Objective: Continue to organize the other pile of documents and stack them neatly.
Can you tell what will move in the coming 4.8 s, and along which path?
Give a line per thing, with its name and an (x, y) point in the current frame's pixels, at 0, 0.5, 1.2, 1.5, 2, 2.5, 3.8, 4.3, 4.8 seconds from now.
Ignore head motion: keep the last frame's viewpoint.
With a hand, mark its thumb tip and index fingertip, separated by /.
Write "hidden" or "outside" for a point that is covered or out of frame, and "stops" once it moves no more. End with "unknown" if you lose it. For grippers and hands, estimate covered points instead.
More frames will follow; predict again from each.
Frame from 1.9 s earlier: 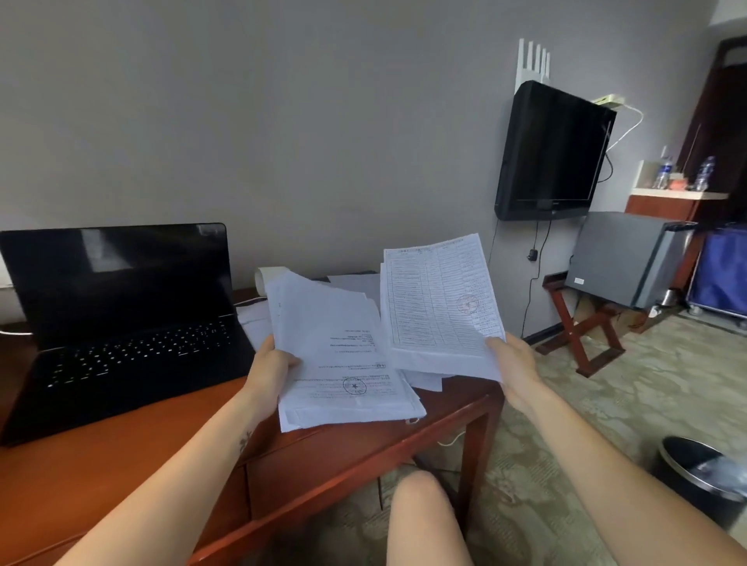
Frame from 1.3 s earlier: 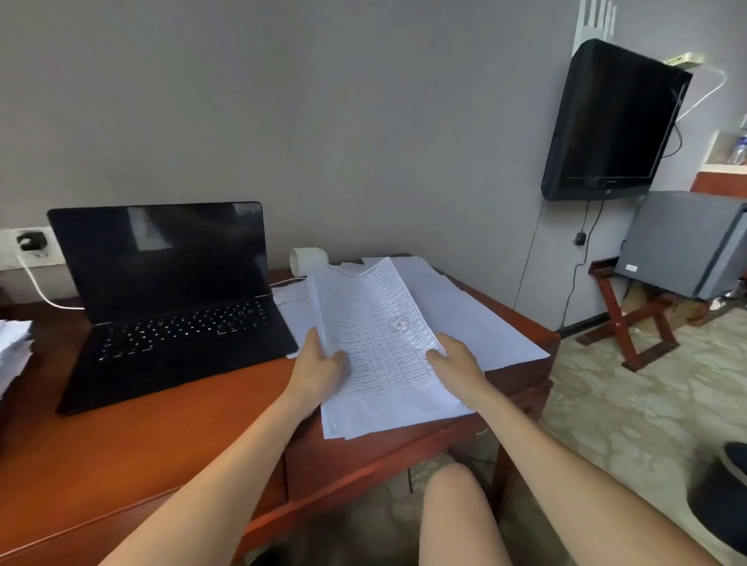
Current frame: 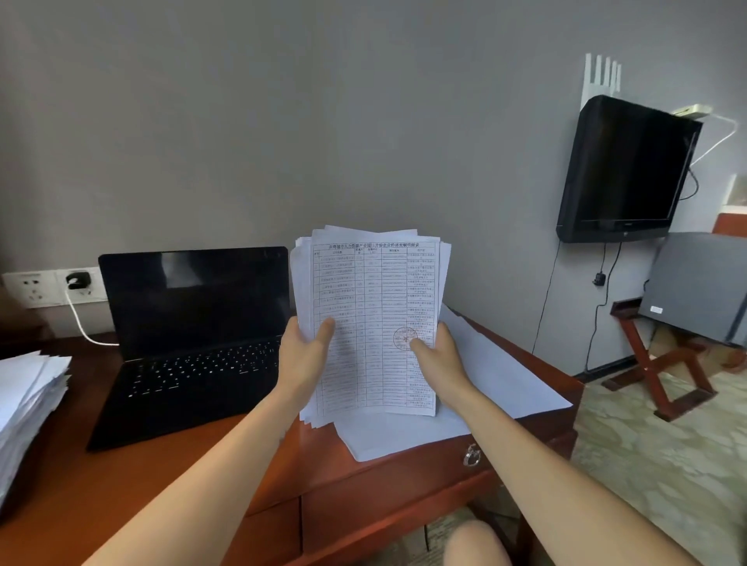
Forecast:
stack of documents: (369, 327) (332, 365) (279, 377) (268, 386) (259, 395) (265, 396) (281, 409) (277, 413) (265, 424)
table sheet with red stamp: (373, 327) (338, 364) (285, 376) (274, 387) (267, 396) (272, 395) (288, 408) (284, 412) (270, 429)
sheet with heart doodle: hidden hidden (360, 329) (360, 329) (357, 327) (353, 327) (332, 335) (321, 342) (321, 354)
left hand: (330, 317)/(316, 308) (280, 355)/(280, 340) (234, 376)/(232, 367) (219, 386)/(217, 375) (216, 392)/(211, 379) (218, 393)/(214, 382) (233, 402)/(229, 389) (234, 402)/(230, 387) (247, 404)/(237, 387)
right hand: (413, 339)/(413, 322) (384, 348)/(386, 330) (361, 365)/(367, 353) (352, 392)/(353, 363) (360, 373)/(363, 359) (357, 372)/(365, 364) (380, 357)/(373, 350) (369, 386)/(358, 380) (349, 422)/(346, 418)

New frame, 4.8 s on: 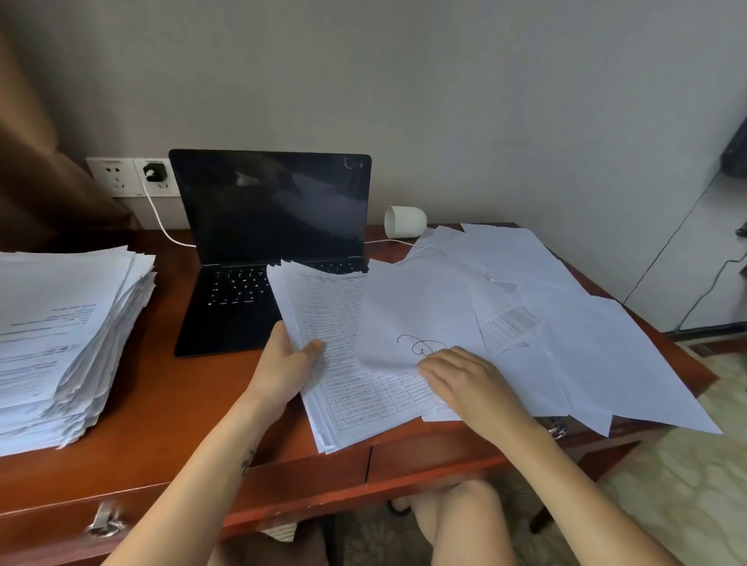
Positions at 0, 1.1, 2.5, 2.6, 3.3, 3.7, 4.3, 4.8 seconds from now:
stack of documents: (338, 362) (358, 330) (353, 333) (351, 332) (326, 328) (350, 344) (351, 333) (360, 335)
table sheet with red stamp: (343, 368) (363, 333) (360, 334) (358, 332) (329, 322) hidden hidden hidden
sheet with heart doodle: (418, 317) (476, 303) (439, 339) (441, 337) (397, 343) (364, 332) (363, 322) (372, 328)
left hand: (321, 339)/(311, 319) (311, 321)/(308, 300) (309, 329)/(308, 305) (307, 329)/(306, 304) (312, 321)/(310, 300) (312, 311)/(310, 308) (303, 324)/(297, 305) (320, 322)/(304, 302)
right hand: (426, 376)/(423, 370) (535, 307)/(517, 300) (404, 286)/(409, 261) (409, 282)/(415, 247) (375, 272)/(368, 254) (387, 293)/(377, 272) (447, 303)/(455, 303) (412, 312)/(412, 303)

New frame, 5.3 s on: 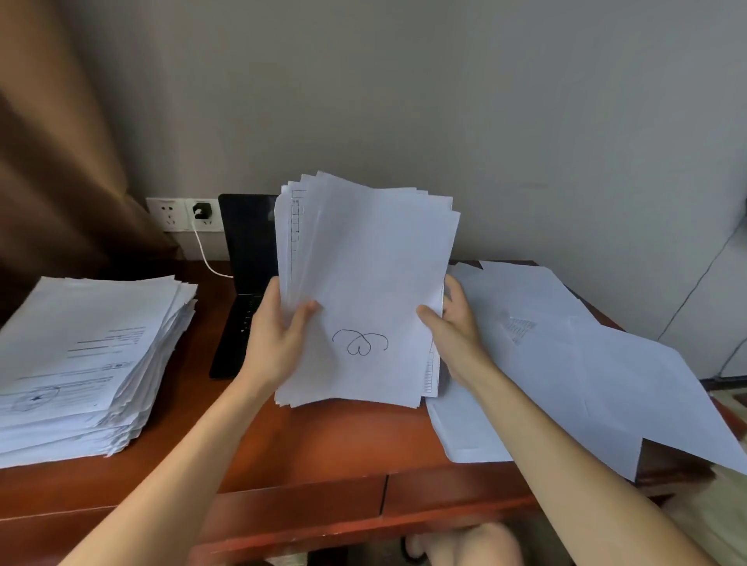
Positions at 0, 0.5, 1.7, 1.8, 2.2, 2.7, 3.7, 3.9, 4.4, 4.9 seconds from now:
stack of documents: (362, 294) (345, 300) (464, 310) (462, 312) (455, 317) (467, 323) (486, 330) (486, 333) (485, 337) (478, 333)
sheet with heart doodle: (369, 296) (348, 303) (466, 310) (465, 313) (458, 318) (470, 324) (489, 331) (489, 334) (487, 338) (481, 334)
printed paper sheet: hidden hidden (549, 337) (549, 337) (517, 297) (541, 263) (680, 254) (658, 261) hidden hidden
blank white sheet: (578, 408) (578, 408) (578, 408) (578, 408) (578, 408) (578, 408) (578, 408) (578, 408) (578, 408) (628, 390)
left hand: (315, 299)/(307, 278) (298, 298)/(282, 288) (426, 313)/(424, 316) (425, 315)/(426, 317) (424, 315)/(425, 315) (433, 318)/(435, 315) (449, 325)/(450, 319) (449, 328)/(450, 323) (447, 331)/(447, 325) (443, 328)/(443, 322)
right hand: (421, 314)/(427, 276) (399, 323)/(405, 297) (544, 313)/(538, 301) (534, 311)/(537, 300) (529, 310)/(532, 307) (561, 284)/(556, 291) (723, 263)/(705, 280) (698, 331)/(677, 306) (612, 413)/(623, 391) (655, 371)/(658, 368)

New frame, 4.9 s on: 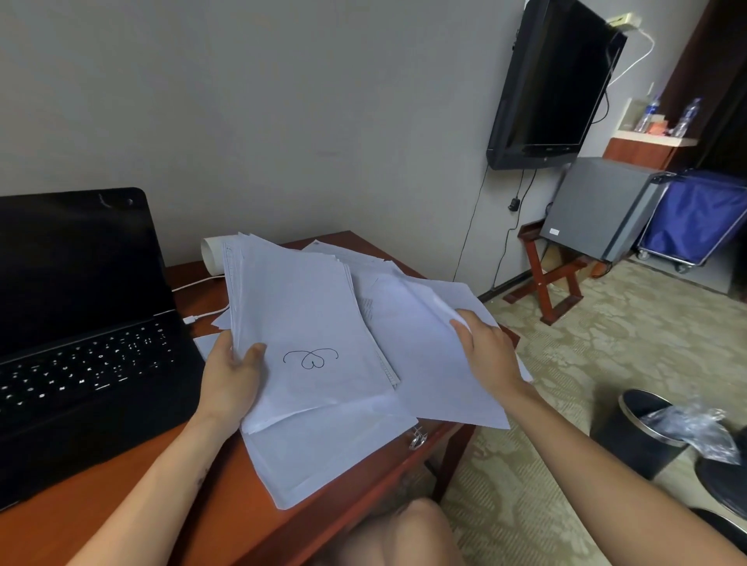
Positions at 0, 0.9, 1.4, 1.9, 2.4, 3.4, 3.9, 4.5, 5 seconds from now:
stack of documents: (301, 334) (282, 326) (316, 342) (321, 355) (319, 358) (331, 304) (319, 272) (297, 295) (178, 392)
sheet with heart doodle: (305, 334) (285, 326) (319, 342) hidden hidden hidden hidden hidden hidden
blank white sheet: (441, 350) (412, 372) (405, 301) (330, 337) (329, 337) (342, 294) (320, 271) (301, 295) (184, 391)
left hand: (258, 342)/(257, 333) (241, 338)/(235, 326) (271, 346)/(270, 336) (279, 338)/(279, 349) (288, 347)/(280, 349) (277, 334)/(265, 301) (277, 290)/(257, 268) (242, 311)/(239, 281) (113, 413)/(104, 383)
right hand: (457, 321)/(459, 315) (446, 383)/(428, 361) (436, 328)/(425, 315) (361, 399)/(353, 365) (345, 393)/(333, 359) (383, 307)/(398, 286) (381, 289)/(381, 261) (357, 305)/(352, 284) (320, 422)/(311, 393)

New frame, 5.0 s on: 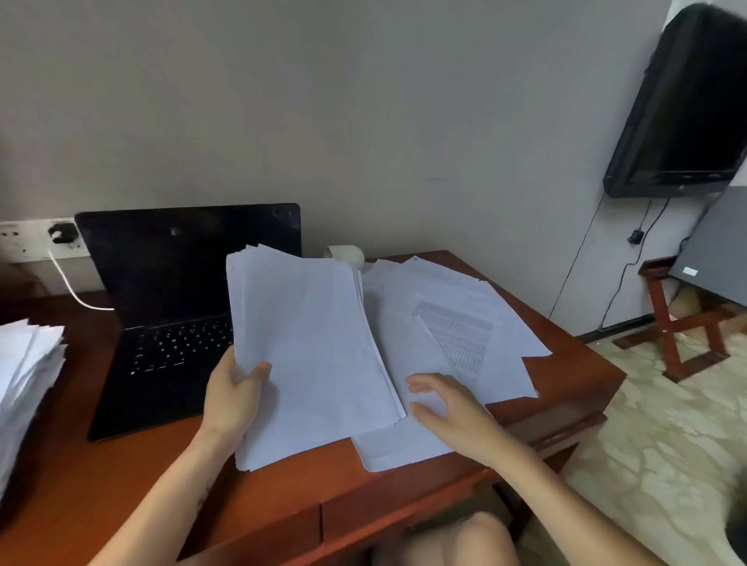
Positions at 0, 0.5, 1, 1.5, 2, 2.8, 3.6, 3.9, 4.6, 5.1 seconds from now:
stack of documents: (308, 357) (272, 372) (271, 392) (324, 413) (322, 414) (316, 406) (311, 368) stops
blank white sheet: (313, 357) (277, 372) (276, 392) (312, 461) hidden hidden hidden hidden hidden hidden
white sheet with curled corner: (409, 385) (409, 385) (430, 386) (341, 394) (333, 419) (329, 409) (323, 366) (318, 363) (319, 364) (318, 372)
sheet with dense printed text: (458, 338) (458, 338) (458, 338) (458, 338) (458, 338) (450, 363) (436, 320) (422, 311) (422, 317) (419, 317)
left hand: (266, 363)/(265, 339) (230, 385)/(222, 360) (223, 403)/(219, 377) (273, 393)/(278, 388) (275, 400)/(284, 386) (273, 410)/(262, 388) (271, 373)/(263, 354) (268, 375)/(261, 358) stops
right hand: (412, 406)/(406, 381) (416, 467)/(404, 417) (468, 394)/(459, 383) (368, 435)/(354, 424) (401, 417)/(395, 399) (452, 395)/(455, 376) (454, 346)/(455, 337) (412, 346)/(420, 335) (406, 353)/(420, 339) (411, 350)/(426, 343)

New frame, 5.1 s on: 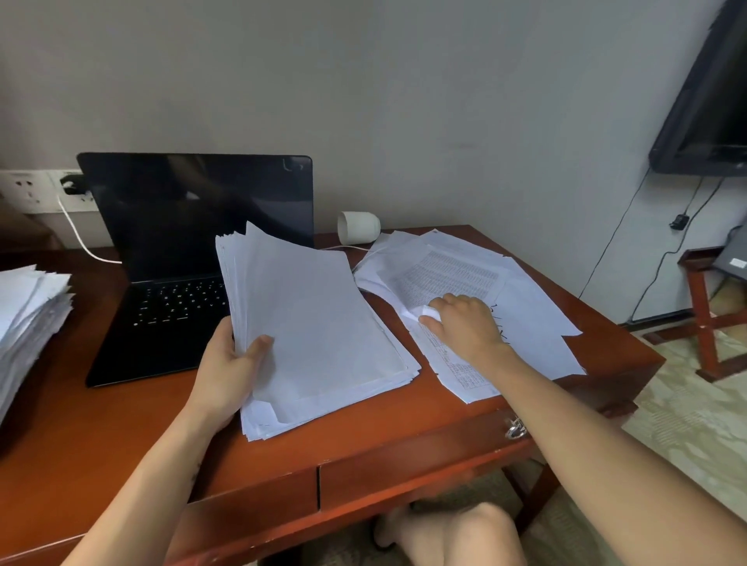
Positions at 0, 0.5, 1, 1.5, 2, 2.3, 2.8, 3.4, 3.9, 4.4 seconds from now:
stack of documents: (313, 334) (315, 335) (304, 350) (316, 353) (327, 335) (339, 303) (321, 269) (307, 273) (307, 280) (348, 297)
white sheet with curled corner: (321, 329) (322, 327) (298, 357) hidden hidden hidden hidden hidden hidden hidden
sheet with dense printed text: (434, 280) (401, 271) (375, 317) (347, 342) (342, 337) (352, 305) (329, 278) (311, 282) (311, 291) (354, 301)
left hand: (267, 333)/(259, 313) (269, 335)/(261, 316) (273, 337)/(272, 323) (238, 300)/(283, 314) (286, 348)/(276, 317) (274, 329)/(266, 293) (269, 300)/(242, 271) (240, 248)/(225, 232) (253, 297)/(233, 285) (305, 338)/(303, 295)
right hand: (425, 320)/(441, 314) (425, 314)/(426, 295) (371, 361)/(366, 344) (378, 396)/(358, 382) (391, 366)/(378, 357) (401, 317)/(413, 294) (404, 272)/(401, 258) (381, 257)/(385, 242) (366, 316)/(359, 303) (414, 310)/(404, 293)

